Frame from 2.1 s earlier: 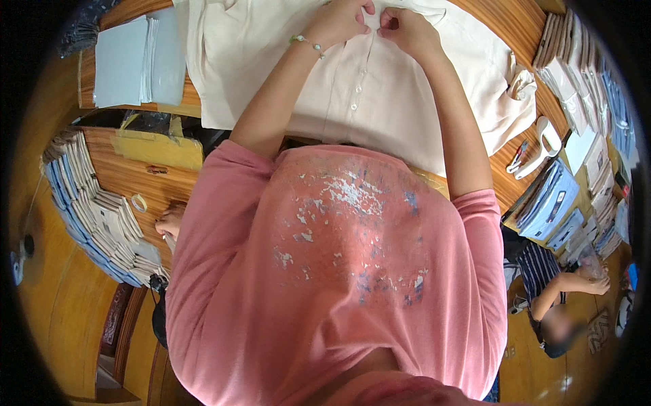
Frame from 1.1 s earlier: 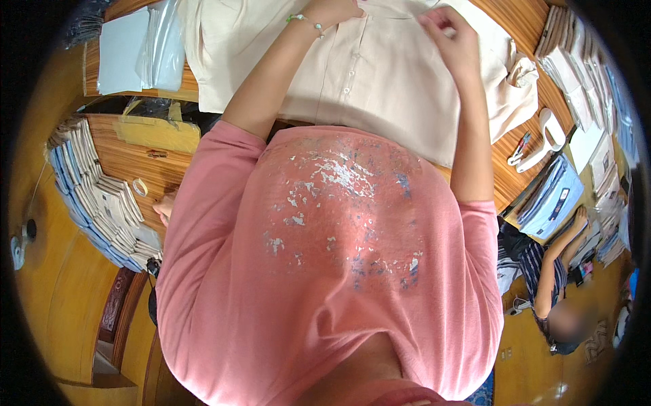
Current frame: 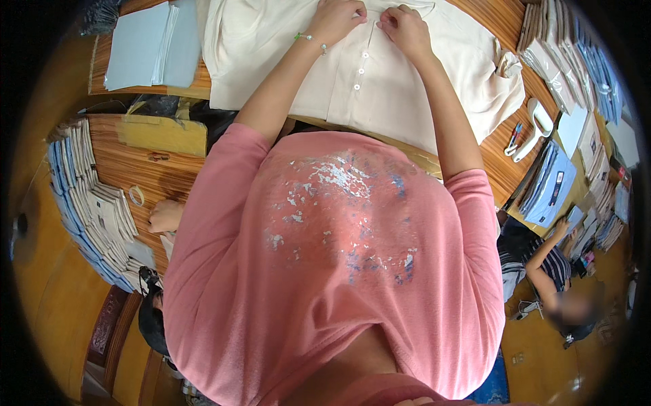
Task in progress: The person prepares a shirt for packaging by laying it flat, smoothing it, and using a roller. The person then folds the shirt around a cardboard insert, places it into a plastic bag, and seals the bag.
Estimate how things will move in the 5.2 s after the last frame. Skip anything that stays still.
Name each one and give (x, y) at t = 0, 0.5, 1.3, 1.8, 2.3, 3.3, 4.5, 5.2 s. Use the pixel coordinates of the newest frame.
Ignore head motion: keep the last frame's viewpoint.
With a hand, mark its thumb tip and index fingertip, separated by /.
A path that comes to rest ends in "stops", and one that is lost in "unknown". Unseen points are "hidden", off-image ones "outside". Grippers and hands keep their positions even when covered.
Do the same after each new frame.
cream button-up shirt: (366, 71) (363, 67) (365, 70) (362, 54) (371, 58) (366, 55) (362, 50) (368, 54)
white lint roller: (537, 127) (537, 127) (537, 127) (537, 127) (543, 125) (499, 50) (283, 96) (536, 136)
left hand: (365, 18)/(362, 15) (363, 18)/(359, 19) (365, 18)/(360, 13) (406, 103)/(414, 100) (406, 161)/(429, 149) (407, 168)/(432, 156) (376, 136)/(398, 123) (316, 12)/(323, 9)
right hand: (384, 22)/(387, 18) (384, 25)/(385, 24) (382, 22)/(388, 20) (504, 100)/(516, 101) (535, 143)/(536, 142) (498, 54)/(483, 50) (287, 74)/(276, 82) (523, 147)/(529, 145)

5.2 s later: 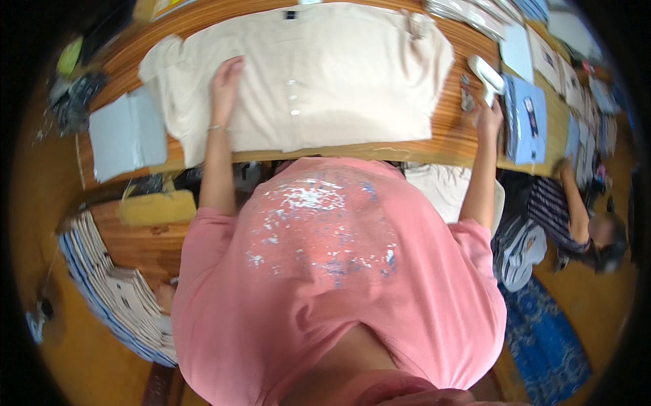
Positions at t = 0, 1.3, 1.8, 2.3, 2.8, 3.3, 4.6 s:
cream button-up shirt: (300, 79) (307, 55) (526, 23) (277, 37) (294, 62) (287, 64) (286, 73)
left hand: (243, 62)/(248, 57) (197, 11)/(191, 4) unknown
right hand: (482, 98)/(487, 94) (481, 47)/(481, 43) (623, 160)/(619, 139) (348, 60)/(346, 46) (412, 134)/(419, 121) (398, 101)/(405, 83) (421, 84)/(431, 67)

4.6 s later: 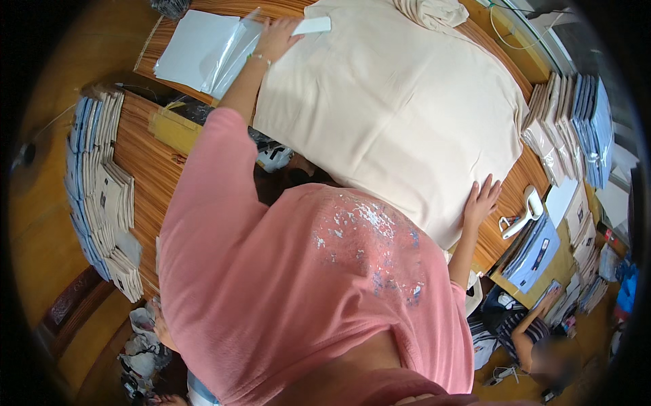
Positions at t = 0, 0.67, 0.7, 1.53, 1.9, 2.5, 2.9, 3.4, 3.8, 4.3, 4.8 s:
cream button-up shirt: (392, 112) (357, 113) (357, 113) (357, 113) (424, 75) (453, 86) (430, 116) (430, 116) (430, 116) (430, 116) (408, 131)
cardboard insert sheet: hidden hidden hidden (356, 28) (383, 119) (373, 101) (354, 61) (342, 62) (335, 65) stops
left hand: (296, 35)/(301, 17) (211, 41)/(206, 34) (199, 44)/(192, 38) (271, 1)/outside (332, 13)/(329, 3) (320, 10)/outside (299, 54)/(290, 33) (319, 96)/(319, 70) (320, 100)/(313, 75) (318, 101)/(313, 75) (301, 163)/(307, 165)
right hand: (476, 184)/(491, 175) (481, 201)/(504, 202) (482, 202)/(505, 203) (409, 60)/(413, 56) (417, 154)/(420, 151) (417, 131)/(421, 123) (380, 82)/(382, 78) (377, 84)/(380, 86) (376, 91)/(387, 77) (376, 94)/(383, 75) (451, 231)/(467, 231)

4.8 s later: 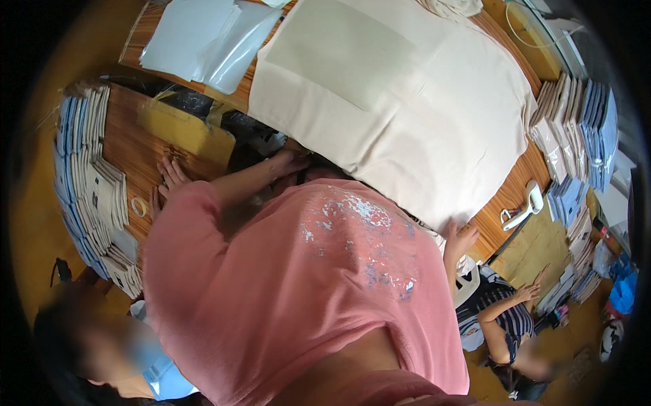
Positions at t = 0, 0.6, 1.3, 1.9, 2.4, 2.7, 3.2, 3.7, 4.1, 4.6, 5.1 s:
cream button-up shirt: (412, 117) (415, 116) (425, 98) (435, 103) (427, 97) (429, 98) (410, 95) (380, 73) (395, 80) (384, 68) (397, 82)
left hand: (301, 148)/(307, 149) (283, 88)/(285, 85) (391, 55)/(395, 45) (396, 52)/(401, 43) (403, 53)/(405, 43) (399, 58)/(401, 47) (376, 35)/(375, 18) (312, 50)/(306, 37) (318, 58)/(315, 30) (313, 60)/(310, 34) (320, 50)/(317, 30)
right hand: (454, 219)/(469, 220) (472, 217)/(480, 212) (506, 188)/(507, 180) (504, 173)/(504, 174) (505, 169)/(509, 170) (473, 153)/(489, 148) (462, 104)/(464, 92) outside outside outside outside

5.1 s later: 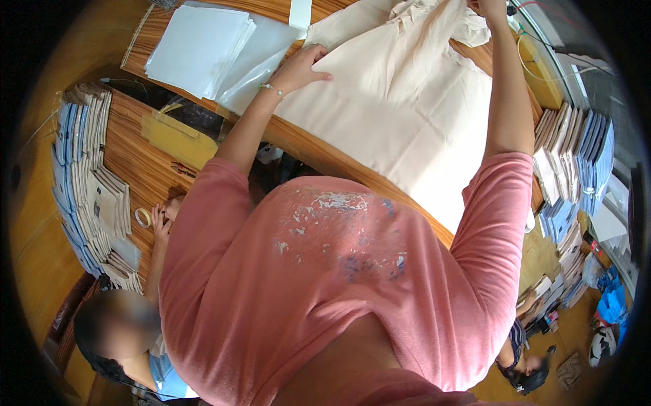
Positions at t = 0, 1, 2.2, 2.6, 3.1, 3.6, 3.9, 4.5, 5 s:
cream button-up shirt: (402, 107) (415, 141) (429, 149) (411, 148) (415, 152) (416, 153) (406, 151) (399, 139) (409, 153)
left hand: (329, 76)/(326, 55) (278, 97)/(291, 94) (312, 81)/(312, 77) (288, 115)/(281, 108) (361, 155)/(369, 149) (392, 160)/(412, 144) (391, 161)/(408, 143) (275, 57)/(281, 44) (371, 91)/(356, 80)
right hand: outside (442, 200)/(448, 191) (498, 229)/(500, 226) (473, 238)/(475, 232) (499, 186)/(504, 186) (432, 217)/(452, 202) (425, 161)/(430, 140) (293, 141)/(280, 126) (464, 209)/(469, 203)

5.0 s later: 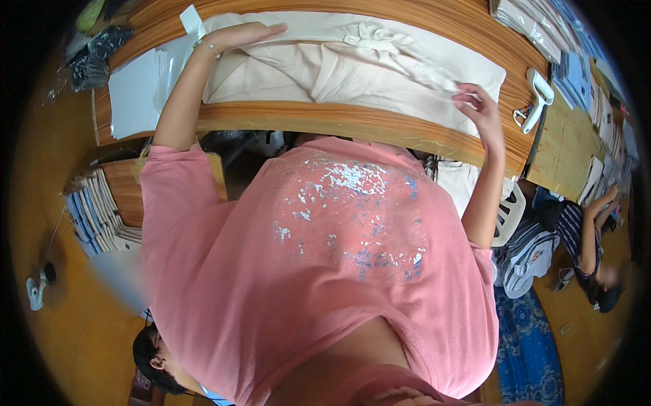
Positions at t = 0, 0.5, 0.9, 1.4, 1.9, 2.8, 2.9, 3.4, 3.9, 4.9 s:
cream button-up shirt: (356, 66) (353, 63) (344, 63) (352, 61) (345, 60) (363, 65) (364, 64) (362, 63) (341, 63) (335, 63)
left hand: (283, 33)/(274, 34) (253, 42)/(254, 34) (239, 46)/(247, 45) (237, 27)/(236, 20) (218, 25)/(213, 24) (337, 97)/(349, 65) (340, 99)/(349, 69) (358, 63)/(360, 32) (406, 63)/(400, 51) (416, 117)/(419, 96)
right hand: (456, 99)/(458, 90) (422, 91)/(424, 89) (408, 180)/(401, 180) (459, 72)/(460, 65) (460, 58)/(456, 53) (445, 58)/(447, 51) (443, 57)/(445, 49) (476, 102)/(482, 94) (442, 81)/(438, 67) (451, 71)/(430, 64)

